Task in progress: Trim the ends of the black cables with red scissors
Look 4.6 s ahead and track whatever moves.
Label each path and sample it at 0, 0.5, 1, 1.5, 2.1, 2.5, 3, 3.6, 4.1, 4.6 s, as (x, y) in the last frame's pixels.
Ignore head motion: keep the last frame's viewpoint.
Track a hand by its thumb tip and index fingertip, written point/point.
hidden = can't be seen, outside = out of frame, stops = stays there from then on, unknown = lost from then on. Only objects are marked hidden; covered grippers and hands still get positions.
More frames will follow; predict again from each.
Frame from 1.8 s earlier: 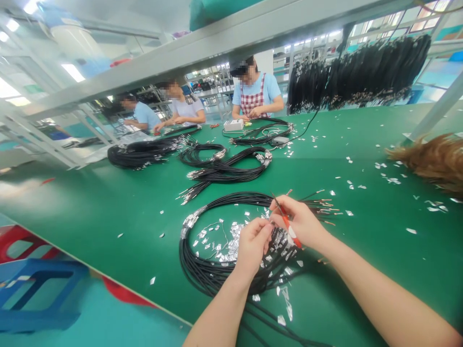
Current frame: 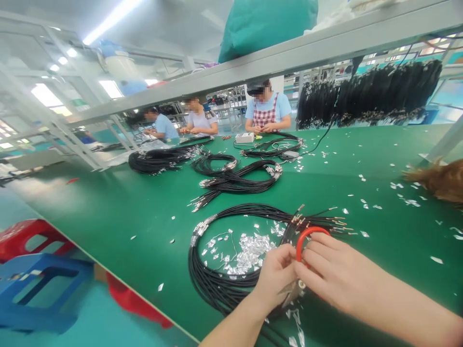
red-handled scissors: (304, 258) (319, 281) (344, 286) (293, 239) (284, 254) (289, 254) (292, 250) (311, 287) (302, 272) (300, 278)
single black cable: (289, 289) (295, 300) (311, 300) (267, 249) (268, 248) (271, 252) (273, 254) (277, 262) (277, 263) (274, 267)
left hand: (309, 264)/(304, 267) (319, 287)/(328, 289) (320, 304)/(337, 310) (266, 228)/(266, 232) (265, 227)/(263, 222) (264, 226)/(263, 231) (268, 228)/(268, 235) (272, 232)/(273, 237) (268, 229)/(269, 235) (267, 242)/(269, 246)
right hand: (307, 269)/(301, 273) (325, 283)/(322, 296) (328, 288)/(327, 279) (274, 230)/(286, 229) (265, 241)/(278, 240) (268, 247)/(281, 241) (273, 235)/(281, 235) (283, 268)/(292, 278) (276, 261)/(289, 274) (276, 262)/(290, 288)

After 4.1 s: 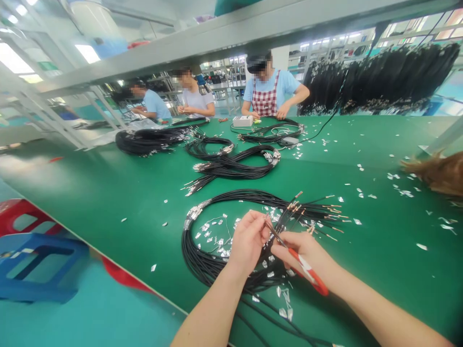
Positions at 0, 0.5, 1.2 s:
red-handled scissors: (297, 258) (295, 264) (295, 268)
left hand: (265, 216)/(265, 221) (263, 228)/(265, 232) (264, 227)/(266, 235)
right hand: (271, 247)/(283, 259) (271, 248)/(284, 273) (273, 248)/(277, 267)

